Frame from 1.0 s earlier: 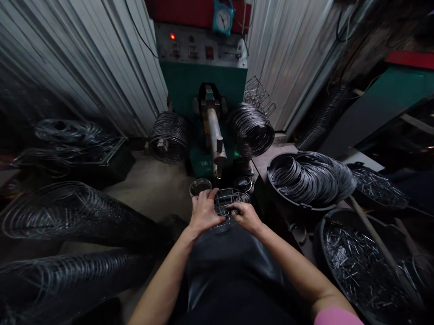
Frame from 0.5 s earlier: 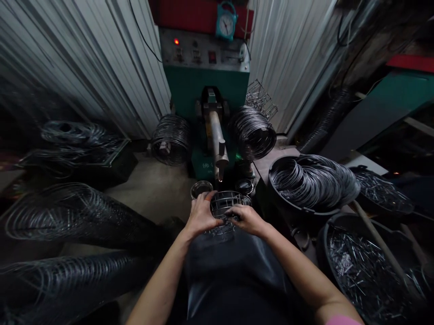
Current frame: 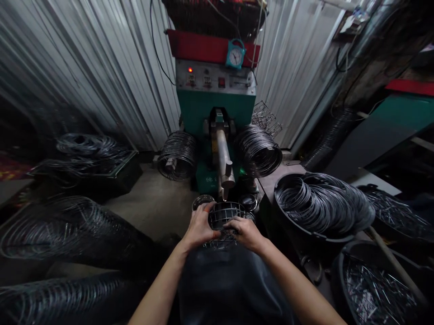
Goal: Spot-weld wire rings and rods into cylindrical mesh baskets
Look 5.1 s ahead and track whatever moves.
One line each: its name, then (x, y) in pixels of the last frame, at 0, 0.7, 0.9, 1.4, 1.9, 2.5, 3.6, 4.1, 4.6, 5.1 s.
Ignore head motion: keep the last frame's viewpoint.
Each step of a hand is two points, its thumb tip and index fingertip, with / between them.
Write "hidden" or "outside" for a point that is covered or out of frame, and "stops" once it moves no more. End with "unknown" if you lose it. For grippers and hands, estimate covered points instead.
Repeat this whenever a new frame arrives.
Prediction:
round wire grid basket form: (225, 221) (224, 209) (223, 208) (222, 200) (217, 202) (219, 225) (228, 224) (225, 220) (222, 212) (222, 205)
cylindrical cage of wire rings and rods: (225, 215) (224, 201) (224, 201) (222, 196) (216, 198) (219, 225) (228, 218) (225, 213) (222, 203) (222, 199)
bunch of short metal rods: hidden hidden hidden (256, 243) (263, 239) (259, 251) (233, 233) (229, 222) (240, 228) (252, 233)
left hand: (218, 231)/(215, 203) (220, 214)/(214, 192) (221, 212)/(213, 190) (219, 205)/(209, 186) (213, 210)/(198, 189) (212, 237)/(202, 209) (221, 234)/(218, 206) (218, 222)/(216, 197) (220, 212)/(214, 191) (220, 204)/(211, 185)
right hand: (230, 232)/(222, 228) (230, 214)/(222, 210) (232, 212)/(232, 204) (255, 245)/(254, 241) (264, 234)/(264, 231) (255, 251)/(249, 248) (233, 238)/(224, 233) (232, 224)/(222, 221) (230, 213)/(222, 210) (246, 228)/(242, 228)

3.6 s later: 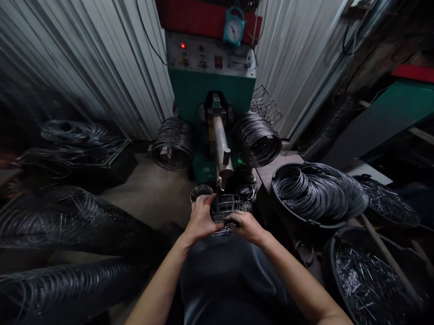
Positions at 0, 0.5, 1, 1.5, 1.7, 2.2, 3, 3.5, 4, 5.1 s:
round wire grid basket form: (227, 212) (223, 209) (220, 200) (220, 194) (219, 193) (224, 207) (220, 206) (221, 205) (209, 198) (189, 204)
cylindrical cage of wire rings and rods: (227, 207) (223, 202) (220, 192) (220, 188) (219, 187) (225, 199) (220, 201) (217, 201) (192, 250) hidden
bunch of short metal rods: (231, 221) (227, 210) (239, 216) (249, 221) (252, 234) (260, 246) hidden hidden hidden (216, 198)
left hand: (220, 222)/(217, 195) (216, 211)/(214, 186) (219, 201)/(212, 180) (218, 193)/(209, 175) (218, 191)/(209, 173) (219, 207)/(214, 185) (217, 183)/(213, 189) (200, 193)/(201, 192) (164, 242)/(170, 245) unknown
right hand: (231, 225)/(223, 221) (231, 212)/(221, 210) (229, 202)/(220, 199) (244, 216)/(240, 216) (247, 230)/(242, 232) (251, 244)/(249, 246) (226, 183)/(228, 187) (228, 177)/(230, 181) (223, 190)/(226, 195) (205, 199)/(209, 205)

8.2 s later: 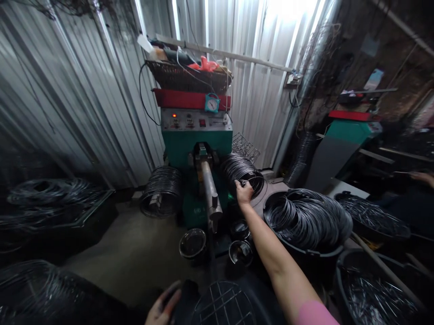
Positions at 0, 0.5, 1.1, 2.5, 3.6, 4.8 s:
round wire grid basket form: (222, 305) (223, 324) outside outside outside outside
thin wire ring: (250, 184) (273, 192) (281, 283) outside outside outside
bunch of short metal rods: hidden (274, 178) (282, 254) (257, 303) (260, 316) (261, 320)
right hand: (236, 181)/(238, 182) (267, 180)/(266, 180) (279, 259)/(274, 254) (249, 306)/(245, 298) outside/(248, 308) (253, 324)/(247, 305)

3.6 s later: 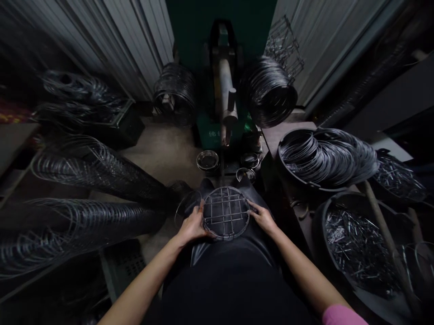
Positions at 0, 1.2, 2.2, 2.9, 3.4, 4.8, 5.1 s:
thin wire ring: (193, 212) (197, 215) (216, 187) (226, 210) (226, 210) (225, 212) (224, 220)
bunch of short metal rods: (253, 209) (254, 210) (251, 205) (250, 199) (251, 198) (264, 194) (263, 202)
left hand: (211, 236)/(204, 201) (213, 232)/(204, 198) (191, 184)/(191, 194) (210, 202)/(208, 194) (208, 209)/(207, 199) (231, 190)/(227, 191) (230, 198)/(226, 197)
right hand: (247, 212)/(245, 203) (247, 210)/(245, 201) (240, 202)/(237, 193) (246, 198)/(240, 190) (244, 199)/(241, 191) (265, 190)/(266, 189) (263, 197)/(265, 198)

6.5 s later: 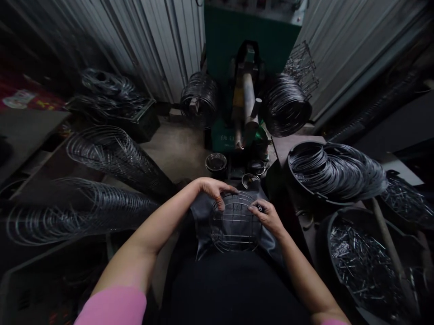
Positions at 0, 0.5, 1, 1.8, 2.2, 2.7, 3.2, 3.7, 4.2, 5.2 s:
round wire grid basket form: (235, 222) (239, 223) (238, 215) (236, 215) (237, 215) (239, 213) (241, 178) (245, 182) (242, 181) (241, 167)
bunch of short metal rods: (260, 208) (262, 208) (256, 196) (256, 197) (265, 196) (272, 201) (274, 199) (253, 187) (251, 188) hidden
left hand: (222, 211)/(240, 195) (228, 210)/(241, 199) (223, 196)/(219, 202) (220, 202)/(217, 210) (216, 191)/(213, 196) (247, 196)/(243, 195) (230, 190)/(232, 168) (239, 192)/(242, 173) (237, 188)/(238, 169) (234, 170)/(234, 154)
right hand: (248, 207)/(250, 212) (251, 207)/(255, 213) (249, 193)/(251, 200) (248, 195)/(250, 202) (261, 190)/(262, 191) (273, 196)/(274, 196) (269, 197)/(267, 196) (249, 190)/(247, 186) (246, 191)/(242, 187) (245, 174)/(239, 170)

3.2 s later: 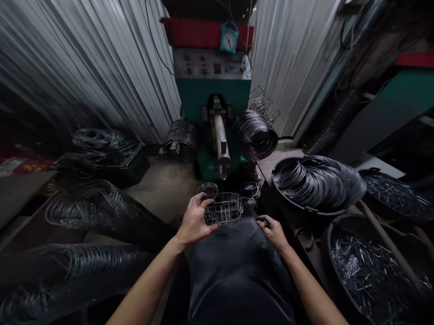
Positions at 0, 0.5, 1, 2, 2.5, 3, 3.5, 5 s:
round wire grid basket form: (223, 209) (229, 211) (227, 211) (224, 196) (220, 189) (220, 184) hidden (232, 209)
bunch of short metal rods: (263, 222) (239, 215) (237, 216) hidden hidden hidden hidden (240, 211)
left hand: (215, 224)/(214, 201) (226, 223)/(226, 203) (223, 219)/(222, 199) (219, 200)/(216, 184) (219, 190)/(216, 176) (219, 183)/(216, 171) unknown
right hand: (258, 221)/(256, 221) (236, 219)/(233, 216) (233, 221)/(228, 217) (230, 202)/(223, 199) (230, 190)/(223, 188) (233, 182)/(229, 181) unknown

